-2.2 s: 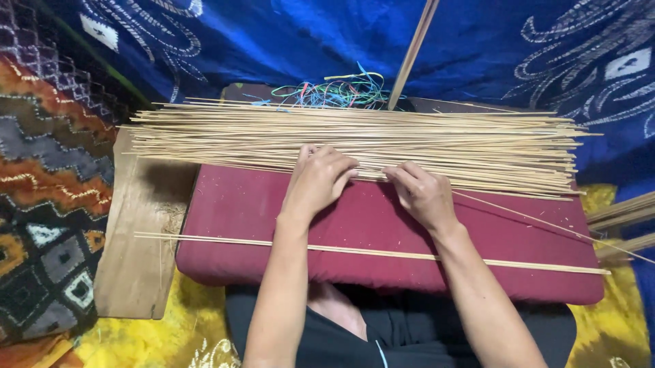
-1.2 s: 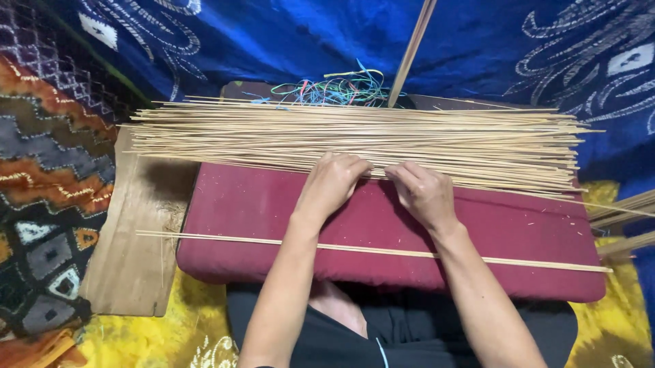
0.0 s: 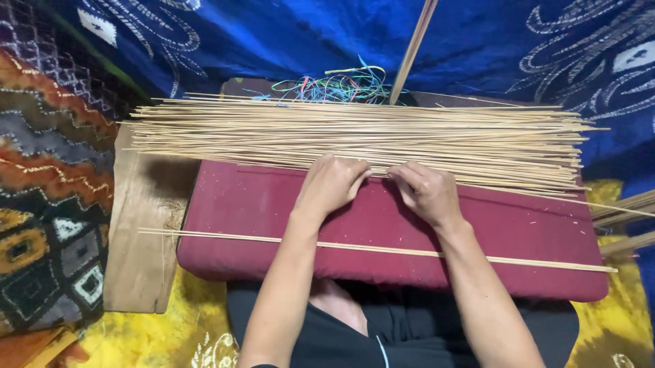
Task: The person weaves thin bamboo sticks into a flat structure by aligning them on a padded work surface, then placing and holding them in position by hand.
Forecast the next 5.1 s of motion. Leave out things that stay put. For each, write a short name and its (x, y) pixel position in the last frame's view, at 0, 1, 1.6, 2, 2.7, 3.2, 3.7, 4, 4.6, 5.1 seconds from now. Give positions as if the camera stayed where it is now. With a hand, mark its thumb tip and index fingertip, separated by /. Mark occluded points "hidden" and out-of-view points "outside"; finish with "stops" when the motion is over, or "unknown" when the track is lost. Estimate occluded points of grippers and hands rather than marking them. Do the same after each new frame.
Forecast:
thin bamboo stick: (486, 187) (465, 179) (447, 178) (426, 174) (383, 174) (369, 179) (357, 177) (347, 174) (338, 177) (327, 174)

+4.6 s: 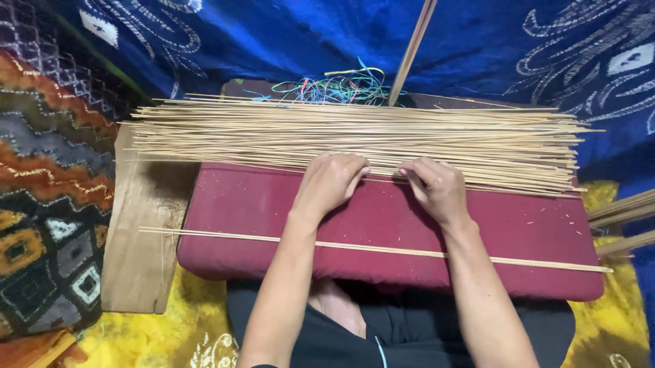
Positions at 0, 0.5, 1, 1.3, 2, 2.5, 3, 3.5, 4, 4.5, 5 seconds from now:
thin bamboo stick: (338, 177) (327, 174) (317, 173) (316, 173) (311, 171) (292, 168) (270, 169) (257, 166) (245, 167) (228, 183) (216, 179)
left hand: (364, 171)/(366, 168) (370, 170)/(367, 172) (365, 166)/(366, 164) (361, 171)/(372, 174) (367, 170)/(376, 169) (372, 171)/(374, 169) (373, 172)/(374, 172) (371, 179)/(375, 179) stops

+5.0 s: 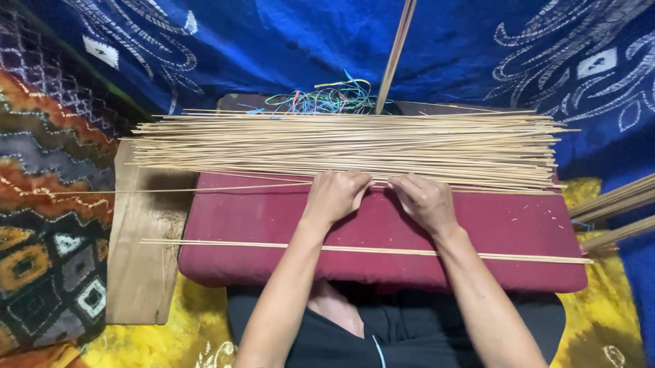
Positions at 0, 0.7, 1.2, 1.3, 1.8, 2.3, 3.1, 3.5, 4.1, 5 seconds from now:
thin bamboo stick: (213, 189) (204, 172) (194, 183) (192, 185) (185, 187) (185, 191) (188, 184) (200, 189) (224, 179) (259, 180)
left hand: (367, 183)/(366, 186) (368, 183)/(369, 181) (366, 184)/(370, 184) (365, 185)/(373, 185) (378, 190)/(382, 188) (370, 184)/(375, 184) (379, 188)/(379, 189) (374, 185)/(376, 184) (363, 180)/(369, 181) (362, 182)/(367, 185)
right hand: (398, 184)/(392, 184) (399, 184)/(395, 183) (402, 183)/(399, 182) (408, 182)/(402, 182) (404, 188)/(397, 187) (405, 185)/(398, 185) (401, 188)/(392, 185) (414, 182)/(406, 179) (403, 182)/(396, 180) (404, 182)/(392, 179)

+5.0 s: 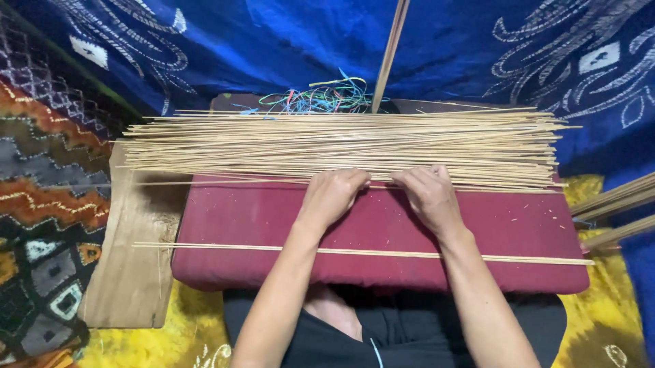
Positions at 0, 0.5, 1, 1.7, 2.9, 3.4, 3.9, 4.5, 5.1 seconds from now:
thin bamboo stick: (256, 181) (270, 186) (284, 181) (298, 180) (334, 184) (351, 184) (374, 186) (394, 184) (407, 186)
left hand: (361, 182)/(366, 185) (362, 185)/(367, 187) (358, 181)/(363, 181) (357, 180)/(361, 180) (355, 178)/(362, 181) (350, 178)/(359, 179) (348, 177)/(359, 179) (355, 179)/(364, 181) (359, 181)/(366, 185)
right hand: (403, 181)/(391, 179) (410, 181)/(398, 181) (408, 182)/(399, 179) (405, 182)/(395, 182) (413, 178)/(401, 177) (410, 181)/(398, 178) (416, 177)/(404, 175) (404, 181)/(391, 181) (403, 182)/(388, 182)

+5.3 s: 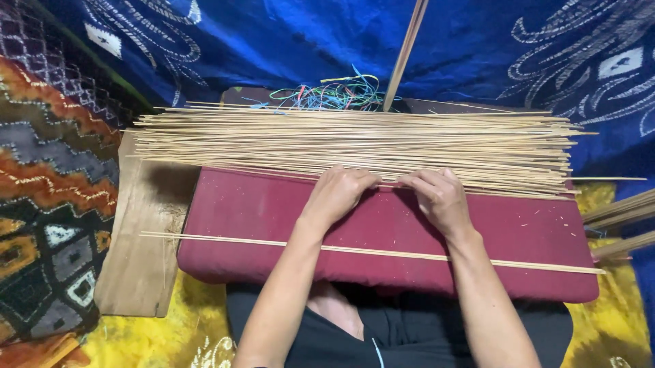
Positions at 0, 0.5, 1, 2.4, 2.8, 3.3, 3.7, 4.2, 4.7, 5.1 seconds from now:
thin bamboo stick: (425, 183) (444, 190) (456, 197) (477, 203) (487, 199) (497, 195) (505, 210) (504, 199) (505, 197) (506, 208)
left hand: (370, 180)/(377, 185) (361, 182)/(372, 182) (360, 182)/(371, 181) (370, 184)/(379, 190) (362, 180)/(369, 184) (360, 182)/(369, 182) (364, 183)/(375, 181) (366, 182)/(376, 187) (364, 182)/(374, 186) (354, 180)/(364, 181)
right hand: (416, 181)/(401, 182) (411, 183)/(399, 184) (407, 184)/(395, 184) (403, 190)/(392, 189) (413, 186)/(402, 184) (411, 184)/(401, 183) (404, 186)/(393, 184) stops

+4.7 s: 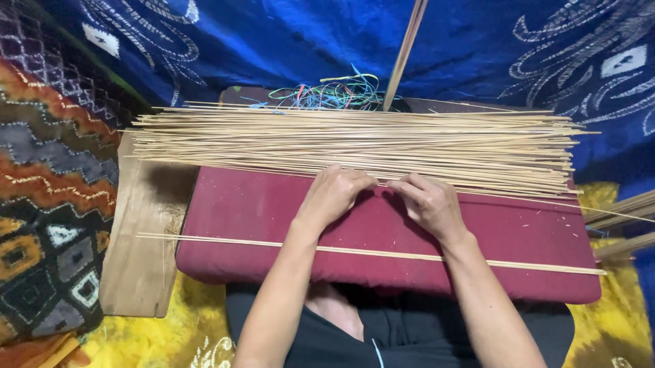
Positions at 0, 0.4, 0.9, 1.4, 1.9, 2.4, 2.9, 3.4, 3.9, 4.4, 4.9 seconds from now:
thin bamboo stick: (507, 197) (507, 208) (502, 204) (500, 205) (498, 206) (496, 208) (494, 212) (496, 200) (485, 213) (436, 198) (363, 227)
left hand: (364, 181)/(374, 186) (354, 179)/(364, 180) (347, 174)/(358, 169) (340, 171)/(352, 170) (340, 175)/(356, 175) (342, 172)/(349, 172) (340, 173)/(352, 169) (355, 174)/(359, 177) (327, 185)/(338, 182) (343, 194)/(358, 193) (337, 230)/(344, 227)
right hand: (404, 188)/(391, 188) (402, 184)/(389, 182) (380, 179)/(373, 176) (386, 178)/(377, 176) (383, 179)/(372, 180) (387, 178)/(377, 177) (385, 179)/(375, 176) (391, 183)/(383, 180) (404, 198)/(397, 196) (411, 199)/(402, 197) (452, 240)/(450, 237)

